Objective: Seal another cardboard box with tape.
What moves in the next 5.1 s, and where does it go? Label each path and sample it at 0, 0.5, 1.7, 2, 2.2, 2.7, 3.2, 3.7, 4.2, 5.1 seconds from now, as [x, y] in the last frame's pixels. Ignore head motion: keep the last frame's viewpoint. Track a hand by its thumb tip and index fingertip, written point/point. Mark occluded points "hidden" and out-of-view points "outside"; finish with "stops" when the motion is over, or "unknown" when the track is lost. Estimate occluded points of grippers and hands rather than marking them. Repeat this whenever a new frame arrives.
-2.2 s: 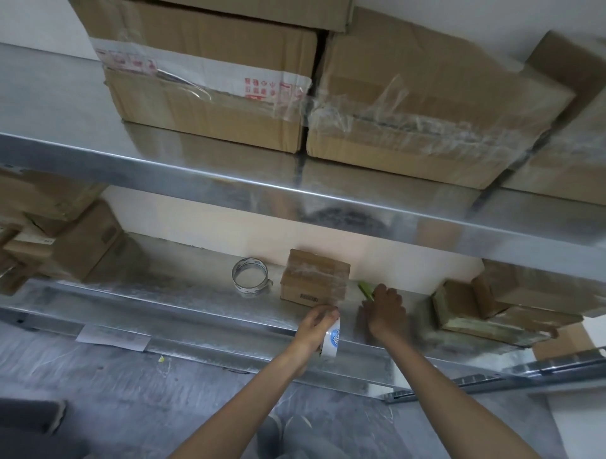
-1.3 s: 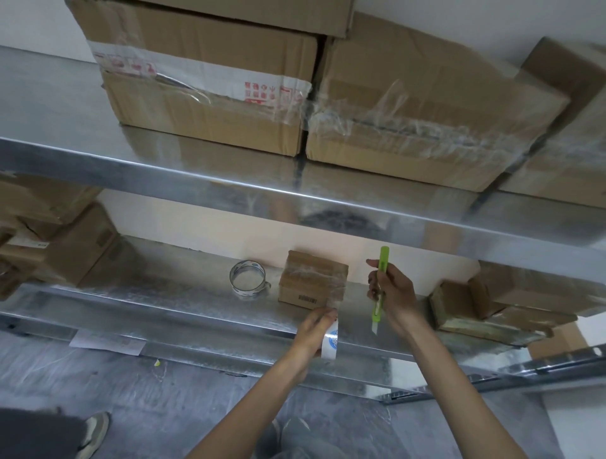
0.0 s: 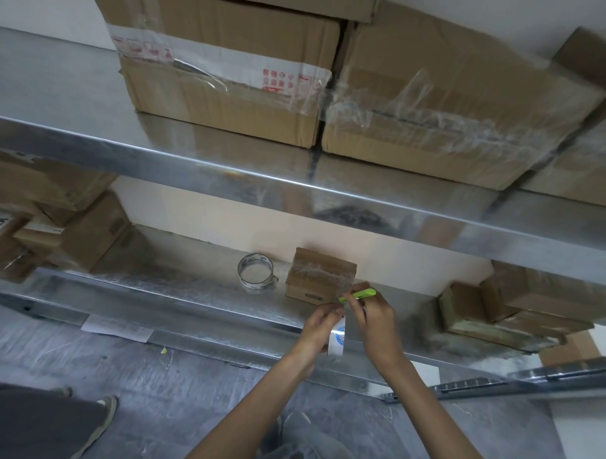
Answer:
green utility knife: [358, 295] [355, 288] [361, 284] [351, 306] [369, 308] [337, 290] [345, 296] [350, 286] [365, 290] [368, 303]
clear tape roll with blue-printed core: [335, 336] [336, 336] [336, 336] [335, 337] [329, 335] [328, 329] [307, 335] [313, 329] [320, 326] [335, 289]
left hand: [341, 309]/[345, 306] [341, 308]/[346, 305] [341, 308]/[344, 306] [342, 306]/[343, 306] [336, 307]/[338, 307] [338, 300]/[341, 299] [327, 315]/[330, 318] [331, 308]/[335, 308] [341, 306]/[347, 305] [356, 278]/[354, 260]
right hand: [347, 294]/[349, 296] [346, 294]/[349, 295] [356, 281]/[356, 287] [346, 308]/[346, 306] [364, 305]/[366, 308] [334, 288]/[332, 286] [335, 294]/[327, 292] [353, 297]/[341, 281] [372, 303]/[368, 294] [353, 255]/[351, 258]

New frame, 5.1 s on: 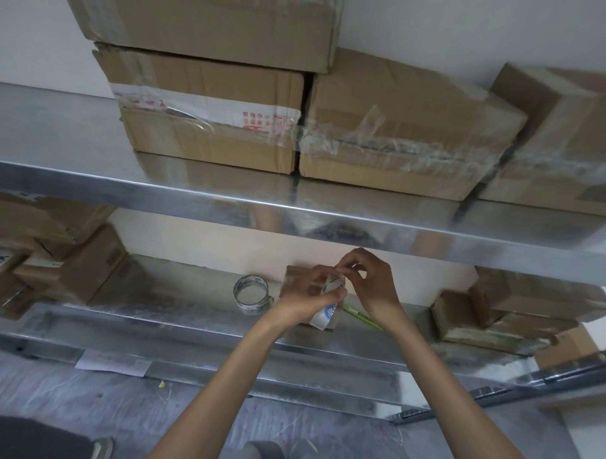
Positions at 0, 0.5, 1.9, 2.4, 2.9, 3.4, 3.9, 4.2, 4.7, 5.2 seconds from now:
clear tape roll with blue-printed core: [327, 303] [317, 279] [331, 290] [371, 305] [376, 310] stops
small cardboard box with marked shipping label: [305, 289] [305, 289] [305, 289] [312, 299] [313, 298] [313, 299] [314, 302] [311, 321] [317, 316] [323, 314]
left hand: [345, 291]/[343, 274] [338, 286]/[324, 259] [354, 303]/[334, 260] [320, 285]/[310, 268] [318, 288]/[309, 267] [320, 286]/[308, 269] [324, 293]/[309, 278] [322, 335]/[316, 280] [312, 368]/[309, 305] [331, 357]/[314, 299]
right hand: [341, 270]/[339, 273] [341, 272]/[341, 274] [343, 279]/[348, 263] [363, 312]/[363, 296] [339, 310]/[339, 296] [332, 356]/[337, 313] [343, 333]/[333, 301] [336, 355]/[334, 329] [326, 352]/[331, 300] [326, 337]/[333, 283]

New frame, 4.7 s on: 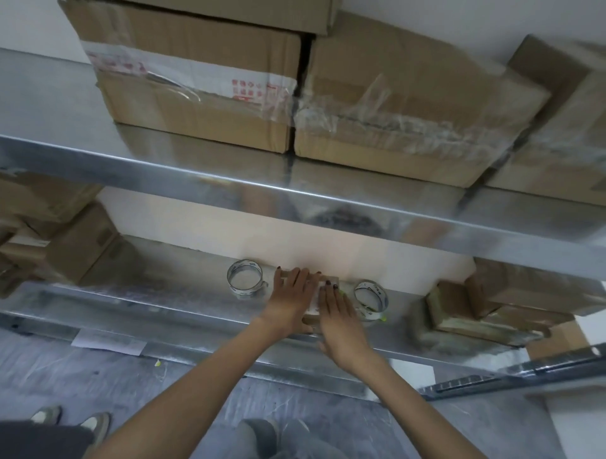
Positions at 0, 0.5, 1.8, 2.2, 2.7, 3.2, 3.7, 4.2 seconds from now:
small cardboard box with marked shipping label: [311, 303] [316, 300] [314, 308] [320, 311] [308, 305] [311, 310] [321, 293] [317, 303]
left hand: [304, 354]/[303, 291] [324, 343]/[309, 286] [312, 332]/[311, 270] [315, 339]/[311, 281] [309, 323]/[313, 267] [306, 331]/[313, 276] [326, 309]/[313, 257] [319, 333]/[325, 272]
right hand: [319, 338]/[326, 287] [320, 324]/[329, 270] [325, 366]/[335, 315] [331, 336]/[336, 285] [318, 360]/[334, 303] [326, 314]/[324, 281] [325, 323]/[338, 272] [330, 356]/[330, 311]

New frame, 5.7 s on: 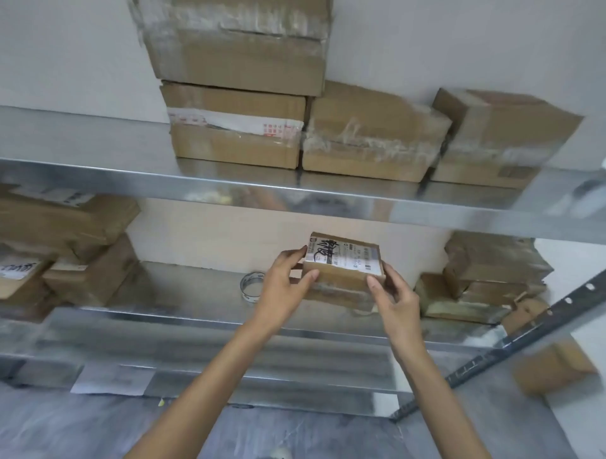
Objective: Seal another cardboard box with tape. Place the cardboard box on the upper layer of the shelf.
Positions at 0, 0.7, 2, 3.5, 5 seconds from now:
small cardboard box with marked shipping label: [343, 268] [492, 182] [390, 59] [389, 73] [389, 73]
small cardboard box with a hole: [495, 258] [495, 258] [495, 258] [499, 266] [321, 272]
left hand: [315, 270]/[307, 247] [437, 183]/[438, 122] [363, 104]/[376, 75] [482, 252]/[460, 244] [283, 255]/[287, 266]
right hand: [367, 280]/[376, 262] [587, 203]/[601, 155] [403, 76]/[457, 18] [542, 264]/[550, 254] [355, 270]/[358, 266]

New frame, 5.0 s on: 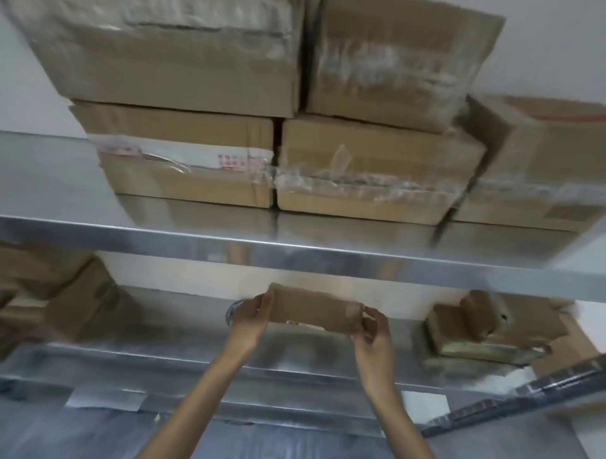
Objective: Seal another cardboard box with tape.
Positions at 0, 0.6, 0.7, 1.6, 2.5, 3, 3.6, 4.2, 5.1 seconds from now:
clear tape roll with blue-printed core: [369, 328] [369, 328] [369, 328] [369, 328] [369, 328] [369, 328] [367, 326] [344, 302] [341, 328]
small cardboard box with a hole: [313, 309] [303, 331] [306, 327] [307, 334] [302, 334] [302, 331] [306, 336] stops
left hand: [269, 292]/[274, 303] [263, 311]/[259, 324] [267, 311]/[259, 324] [246, 338]/[264, 330] [249, 331]/[262, 320] [269, 328]/[269, 321] [271, 328]/[261, 315] [345, 300]/[345, 287] [337, 274]/[342, 280]
right hand: [354, 313]/[358, 307] [344, 325]/[342, 328] [346, 322]/[345, 323] [360, 332]/[354, 336] [354, 344]/[346, 335] [346, 336]/[338, 321] [369, 347]/[367, 342] [342, 309]/[339, 314] [341, 316]/[328, 339]

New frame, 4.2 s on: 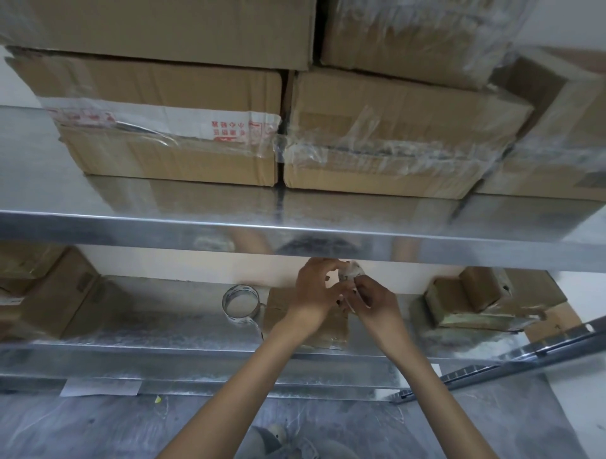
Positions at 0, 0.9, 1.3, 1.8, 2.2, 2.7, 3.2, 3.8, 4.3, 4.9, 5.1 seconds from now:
clear tape roll with blue-printed core: [348, 282] [349, 308] [343, 371] [343, 371] [351, 371] [351, 376] [352, 375] [359, 371] [351, 333] [351, 351] [351, 349]
small cardboard box with a hole: [308, 320] [308, 320] [308, 320] [308, 320] [311, 324] [312, 322] [311, 322] [311, 329] [311, 313] [310, 305] [310, 304]
left hand: [351, 280]/[350, 267] [338, 253]/[345, 260] [341, 275]/[342, 281] [342, 284]/[345, 290] [335, 289]/[337, 291] [355, 325]/[343, 303] [339, 293]/[343, 297] [328, 348]/[336, 294] [320, 306]/[311, 310] [321, 282]/[315, 289] [318, 281]/[314, 290]
right hand: [349, 290]/[345, 296] [347, 297]/[336, 321] [340, 340]/[331, 381] [341, 339]/[327, 376] [344, 341]/[337, 374] [342, 345]/[337, 374] [340, 346]/[336, 372] [347, 338]/[342, 365] [351, 306]/[337, 332] [347, 328]/[342, 352] [347, 326]/[340, 350]

